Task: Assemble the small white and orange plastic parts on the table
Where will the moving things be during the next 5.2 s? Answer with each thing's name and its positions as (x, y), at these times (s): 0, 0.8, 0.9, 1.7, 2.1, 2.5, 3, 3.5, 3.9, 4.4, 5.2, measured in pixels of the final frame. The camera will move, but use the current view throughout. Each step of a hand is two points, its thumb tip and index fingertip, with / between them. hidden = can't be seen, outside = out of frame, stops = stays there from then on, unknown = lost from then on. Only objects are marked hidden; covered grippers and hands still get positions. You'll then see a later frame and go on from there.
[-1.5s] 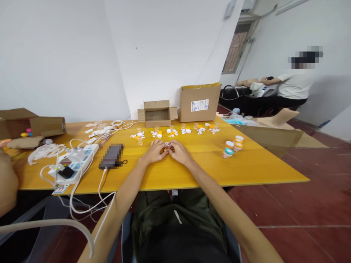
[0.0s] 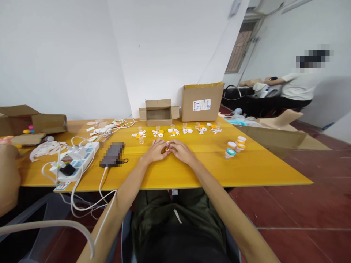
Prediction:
orange plastic disc: (167, 148) (168, 148) (168, 148) (168, 148) (168, 148) (169, 148) (169, 147) (171, 145) (171, 145) (176, 142) (175, 145)
left hand: (169, 152)/(169, 152) (169, 152)/(169, 151) (169, 152)/(169, 151) (168, 152)/(169, 151) (169, 151)/(170, 150) (169, 151)/(171, 149) (168, 149)/(172, 145) (168, 148)/(170, 148) (168, 148)/(168, 150) (166, 145)/(165, 147) (162, 145)/(163, 147)
right hand: (169, 149)/(166, 152) (170, 148)/(167, 150) (170, 148)/(167, 150) (171, 146)/(168, 148) (172, 147)/(169, 148) (170, 148)/(168, 149) (170, 146)/(170, 145) (168, 144)/(171, 145) (169, 144)/(170, 145) (176, 142)/(176, 141) (172, 145)/(171, 144)

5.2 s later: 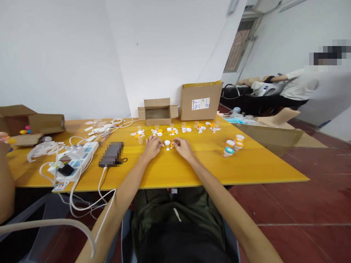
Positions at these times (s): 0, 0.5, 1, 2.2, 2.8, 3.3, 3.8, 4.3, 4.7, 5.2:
orange plastic disc: (174, 144) (173, 145) (172, 147) (173, 145) (172, 146) (170, 144) (170, 144) (169, 145) (166, 145) (165, 145)
left hand: (161, 145)/(162, 146) (161, 145)/(166, 144) (162, 145)/(163, 147) (162, 145)/(163, 146) (155, 146)/(163, 144) (154, 147)/(163, 143) (154, 146)/(163, 143) (154, 146)/(162, 144) (156, 145)/(163, 143) (166, 148)/(169, 147)
right hand: (171, 144)/(170, 143) (170, 146)/(163, 145) (169, 149)/(166, 150) (171, 144)/(170, 146) (173, 142)/(172, 143) (170, 144)/(170, 144) stops

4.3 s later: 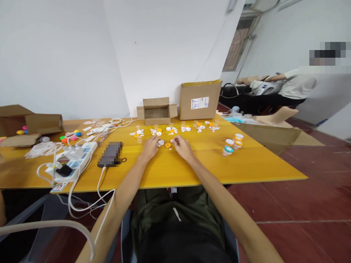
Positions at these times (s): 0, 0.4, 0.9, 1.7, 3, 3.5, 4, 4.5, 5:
left hand: (153, 145)/(161, 143) (155, 145)/(163, 142) (166, 147)/(168, 146) (167, 146)/(167, 149) (167, 146)/(168, 147) (164, 145)/(166, 146) (162, 143)/(164, 144) (166, 147)/(167, 148) (157, 142)/(162, 140)
right hand: (171, 142)/(171, 142) (169, 143)/(169, 144) (169, 143)/(169, 144) (167, 145)/(167, 147) (168, 146)/(166, 146) (168, 145)/(166, 146) (167, 147)/(165, 149) (167, 145)/(165, 148) (163, 148)/(162, 151)

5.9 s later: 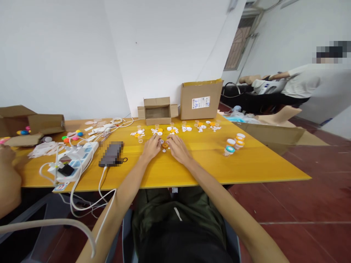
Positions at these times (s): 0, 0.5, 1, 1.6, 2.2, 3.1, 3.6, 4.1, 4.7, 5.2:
orange and white cone toy: (231, 142) (231, 142) (231, 142) (231, 142) (231, 142) (231, 142) (231, 142) (229, 143) (195, 143) (169, 143)
left hand: (160, 142)/(162, 142) (171, 150)/(174, 151) (160, 144)/(164, 146) (154, 143)/(157, 144) (151, 143)/(154, 144) (156, 142)/(155, 142) (152, 141)/(149, 142) (158, 141)/(157, 141) (165, 147)/(167, 148) (166, 148)/(170, 145)
right hand: (167, 143)/(163, 145) (172, 138)/(169, 139) (170, 139)/(168, 140) (169, 141)/(168, 142) (169, 141)/(168, 142) (175, 139)/(173, 141) (190, 139)/(189, 140) (217, 137)/(220, 139) (204, 140)/(201, 139) (168, 145)/(166, 143)

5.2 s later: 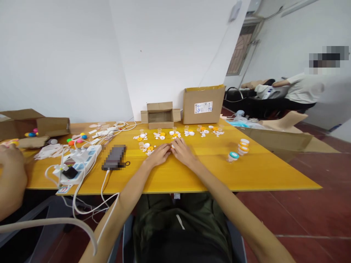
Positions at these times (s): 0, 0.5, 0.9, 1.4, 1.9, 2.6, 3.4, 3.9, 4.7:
left hand: (168, 152)/(173, 149) (170, 154)/(172, 148) (166, 154)/(169, 148) (161, 149)/(165, 149) (154, 147)/(158, 148) (173, 151)/(172, 149) (171, 152)/(171, 148) stops

